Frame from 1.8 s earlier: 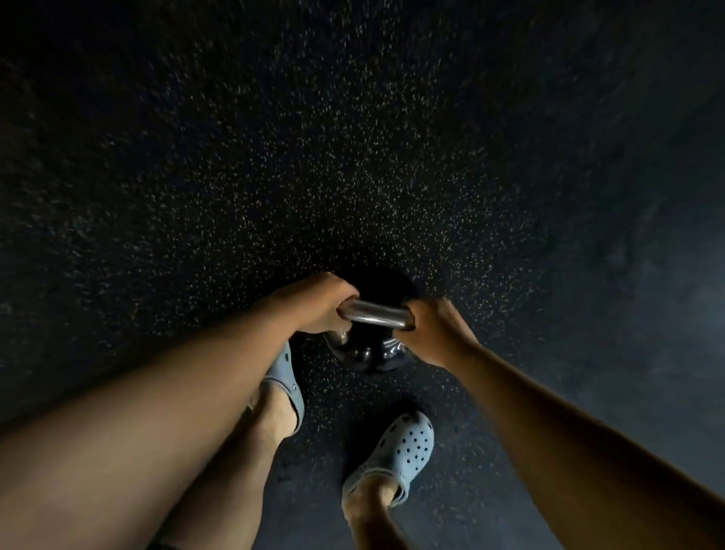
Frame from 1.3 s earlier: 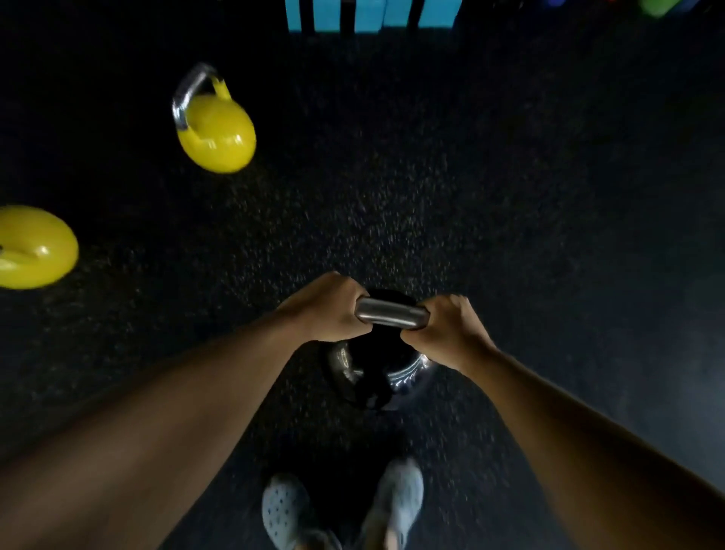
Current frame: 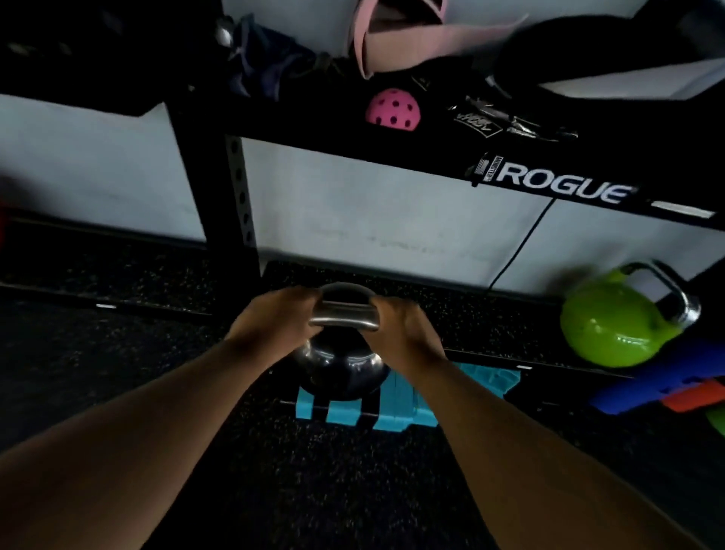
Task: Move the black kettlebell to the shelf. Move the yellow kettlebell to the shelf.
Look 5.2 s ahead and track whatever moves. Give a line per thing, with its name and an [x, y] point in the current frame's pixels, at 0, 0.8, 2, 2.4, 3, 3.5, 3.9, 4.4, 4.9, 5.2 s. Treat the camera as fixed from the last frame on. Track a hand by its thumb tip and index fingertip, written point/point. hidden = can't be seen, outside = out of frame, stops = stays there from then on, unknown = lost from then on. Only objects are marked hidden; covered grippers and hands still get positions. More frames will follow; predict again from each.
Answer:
black kettlebell: [341, 342] [352, 289] stops
yellow kettlebell: outside outside outside outside outside [88, 541] [107, 354] [164, 273] [186, 272] [187, 270]
left hand: [323, 322]/[324, 299] [343, 247]/[341, 238] outside/[39, 527] outside outside outside outside [72, 217]/[71, 215] [107, 196]/[109, 194] [107, 194]/[111, 188]
right hand: [363, 324]/[364, 314] [375, 252]/[376, 249] [109, 479]/[99, 458] outside outside outside/[22, 505] [33, 308]/[56, 304] [104, 221]/[115, 221] [148, 204]/[158, 193] [152, 204]/[147, 193]

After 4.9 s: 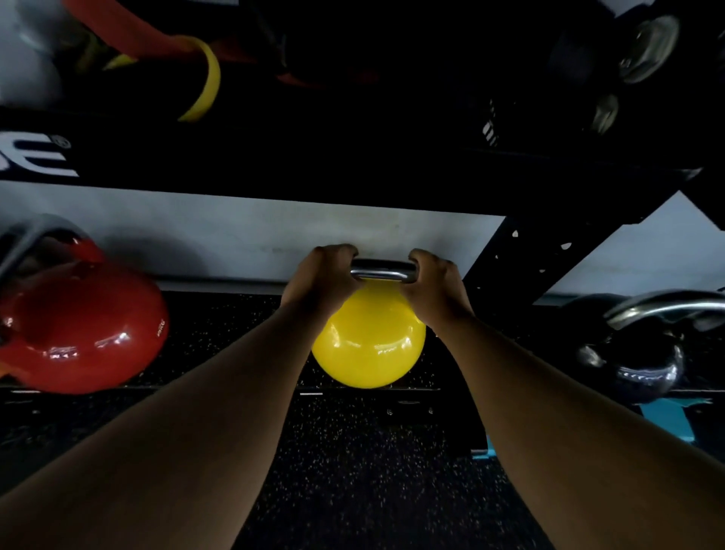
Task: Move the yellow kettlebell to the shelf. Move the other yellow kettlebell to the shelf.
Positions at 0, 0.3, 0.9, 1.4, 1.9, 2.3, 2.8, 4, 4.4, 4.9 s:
yellow kettlebell: outside outside outside outside outside outside outside [234, 350] [243, 335] [251, 327]
left hand: [355, 278]/[357, 274] [352, 274]/[356, 266] [203, 407]/[207, 367] outside outside outside outside [162, 329]/[161, 313] [184, 289]/[189, 271] [201, 276]/[198, 249]
right hand: [406, 281]/[403, 261] [409, 280]/[405, 267] [292, 337]/[282, 317] outside outside outside outside [218, 331]/[216, 306] [238, 290]/[236, 267] [244, 275]/[254, 254]

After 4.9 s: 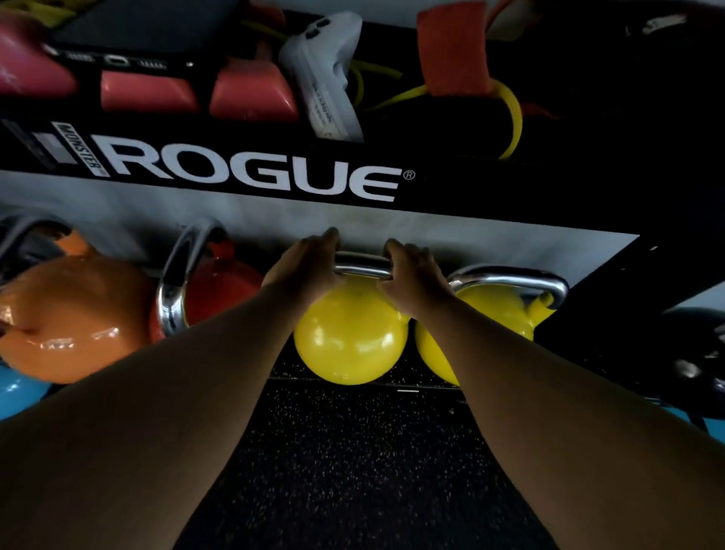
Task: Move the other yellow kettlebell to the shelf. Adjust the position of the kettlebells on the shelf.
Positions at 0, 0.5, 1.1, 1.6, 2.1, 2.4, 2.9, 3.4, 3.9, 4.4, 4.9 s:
black kettlebell: [689, 356] [689, 356] [689, 356] [704, 361] [691, 350] [667, 340] [667, 338] [671, 340] [680, 342] [694, 334] [694, 334]
yellow kettlebell: [351, 325] [325, 323] stops
left hand: [340, 278]/[338, 253] [426, 315]/[438, 288] outside outside outside outside/[721, 277] outside/[724, 263] outside outside outside [596, 371]/[572, 358]
right hand: [381, 279]/[386, 258] [507, 327]/[498, 311] outside outside outside outside outside outside outside outside [696, 353]/[681, 346]

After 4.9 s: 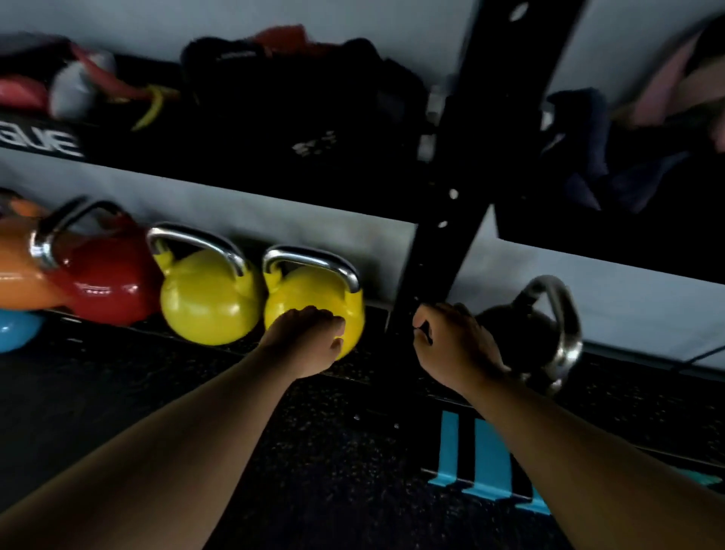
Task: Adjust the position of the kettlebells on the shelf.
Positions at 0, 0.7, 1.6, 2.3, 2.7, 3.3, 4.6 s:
yellow kettlebell: [314, 304] [315, 313] [312, 316] [318, 311] [314, 311] [311, 310] [248, 286]
yellow kettlebell: [210, 293] [210, 293] [210, 293] [210, 293] [210, 293] [210, 293] [244, 307]
left hand: [337, 335]/[334, 327] [292, 254]/[276, 244] [320, 252]/[319, 245] [322, 251]/[328, 242] [319, 253]/[326, 244] [319, 256]/[327, 250] [171, 219]/[176, 203]
right hand: [413, 327]/[410, 322] [318, 266]/[341, 260] [329, 272]/[328, 272] [327, 269]/[339, 260] [324, 270]/[337, 260] [319, 271]/[334, 256] [183, 233]/[220, 239]

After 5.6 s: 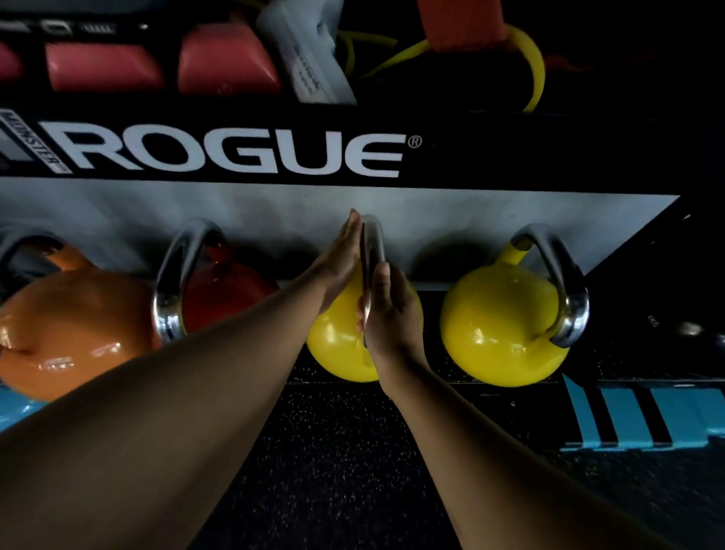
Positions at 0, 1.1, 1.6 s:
right hand: [382, 266]/[363, 274] [373, 269]/[386, 241] [372, 265]/[376, 241]

